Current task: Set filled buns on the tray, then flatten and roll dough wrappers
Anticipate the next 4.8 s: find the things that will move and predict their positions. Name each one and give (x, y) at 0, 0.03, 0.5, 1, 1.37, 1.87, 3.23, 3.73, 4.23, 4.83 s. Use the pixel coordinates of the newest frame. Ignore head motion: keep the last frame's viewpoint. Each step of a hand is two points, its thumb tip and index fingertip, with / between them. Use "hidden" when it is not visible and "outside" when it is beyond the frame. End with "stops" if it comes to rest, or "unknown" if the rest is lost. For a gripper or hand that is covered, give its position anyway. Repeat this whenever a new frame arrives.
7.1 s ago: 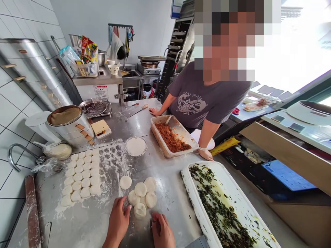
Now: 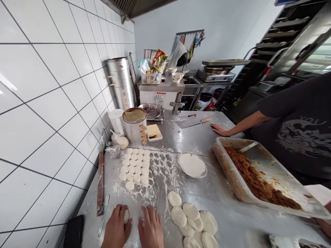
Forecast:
white dough piece: (126, 216) (126, 217) (125, 227) (125, 239) (125, 236) outside (170, 226) stops
white dough piece: (130, 186) (130, 186) (145, 230) (154, 246) outside outside (192, 227) stops
white dough piece: hidden hidden hidden hidden hidden hidden (128, 227) (132, 237) outside hidden
left hand: (127, 219)/(129, 209) (126, 220)/(129, 210) (127, 228)/(131, 218) (137, 231)/(135, 213) (124, 228)/(126, 221) outside (130, 227)/(131, 223) (137, 224)/(135, 206) (137, 246)/(139, 239) (131, 182)/(129, 173)
right hand: (144, 218)/(142, 208) (139, 210)/(137, 199) (145, 224)/(143, 223) outside/(149, 226) (173, 244)/(170, 238) outside/(176, 241) unknown

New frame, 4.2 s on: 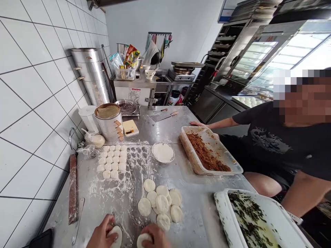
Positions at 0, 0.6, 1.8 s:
white dough piece: (115, 237) hidden (136, 209)
left hand: (115, 233)/(116, 227) (108, 176)/(105, 168) (114, 221)/(112, 204)
right hand: (150, 237)/(143, 227) (113, 178)/(110, 174) (124, 234)/(122, 224)

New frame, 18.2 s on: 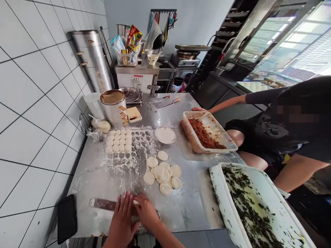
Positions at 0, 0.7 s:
wooden rolling pin: (121, 207) (125, 214)
round dough wrapper: (136, 203) (140, 209)
left hand: (134, 218)/(133, 198) (137, 221)/(140, 206)
right hand: (138, 203)/(133, 202) (146, 203)/(141, 203)

